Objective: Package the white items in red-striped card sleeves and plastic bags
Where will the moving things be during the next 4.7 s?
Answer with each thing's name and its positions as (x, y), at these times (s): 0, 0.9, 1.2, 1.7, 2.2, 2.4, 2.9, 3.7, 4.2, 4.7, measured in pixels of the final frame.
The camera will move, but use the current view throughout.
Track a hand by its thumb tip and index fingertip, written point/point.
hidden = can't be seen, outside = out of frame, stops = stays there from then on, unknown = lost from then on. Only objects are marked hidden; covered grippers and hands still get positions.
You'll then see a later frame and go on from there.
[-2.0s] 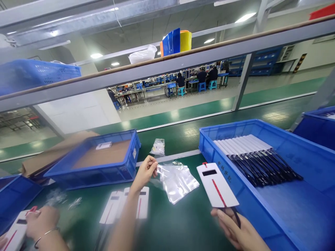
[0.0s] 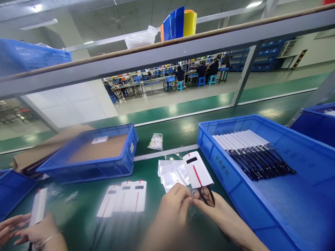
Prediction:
white red-striped device with black cables: (198, 170) (198, 168) (196, 172) (200, 173) (205, 165) (201, 166) (198, 174) (196, 182) (204, 173) (189, 181)
clear plastic bag: (194, 213) (194, 193) (202, 210) (200, 206) (202, 217) (207, 221) (201, 223) (194, 219) (191, 213) (202, 211)
left hand: (191, 198)/(197, 203) (112, 207)/(120, 193) (105, 210)/(119, 205) (192, 191)/(189, 199) (200, 212)/(192, 209) (202, 214)/(193, 213) (198, 219)/(187, 217) (191, 214)/(183, 217) (187, 205)/(182, 211) (191, 199)/(188, 209)
right hand: (193, 196)/(195, 200) (194, 197)/(198, 196) (193, 206)/(197, 199) (202, 209)/(203, 201) (200, 197)/(200, 193) (199, 196)/(199, 192) (201, 210)/(198, 201) (200, 205)/(208, 211) (203, 205)/(200, 201) (197, 220)/(194, 214)

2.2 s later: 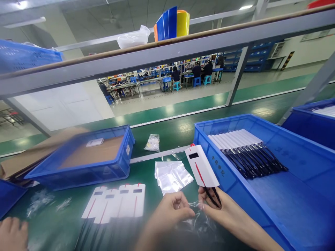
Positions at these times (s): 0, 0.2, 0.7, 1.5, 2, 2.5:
white red-striped device with black cables: (202, 167) (197, 167) (195, 176) (193, 184) (200, 174) (185, 183)
clear plastic bag: (199, 220) (203, 224) (198, 226) (190, 223) (188, 216) (199, 213)
left hand: (197, 215)/(188, 211) (199, 217)/(190, 216) (195, 222)/(184, 220) (188, 218)/(180, 220) (184, 208)/(178, 214) (188, 202)/(185, 212)
right hand: (197, 200)/(197, 195) (196, 198)/(196, 194) (197, 213)/(195, 204) (196, 207)/(205, 213) (200, 207)/(197, 203) (194, 223)/(190, 218)

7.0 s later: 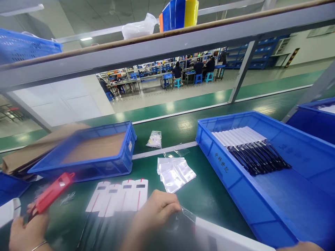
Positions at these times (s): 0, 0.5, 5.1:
clear plastic bag: (184, 224) (191, 222) (182, 220)
left hand: (179, 203)/(174, 218) (183, 205)/(179, 223) (176, 204)/(174, 215)

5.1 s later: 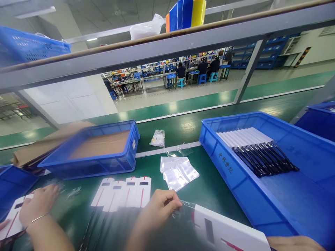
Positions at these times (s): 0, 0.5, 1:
clear plastic bag: (185, 217) (185, 219) (198, 224)
left hand: (180, 201)/(177, 213) (180, 206)/(177, 217) (186, 208)/(184, 222)

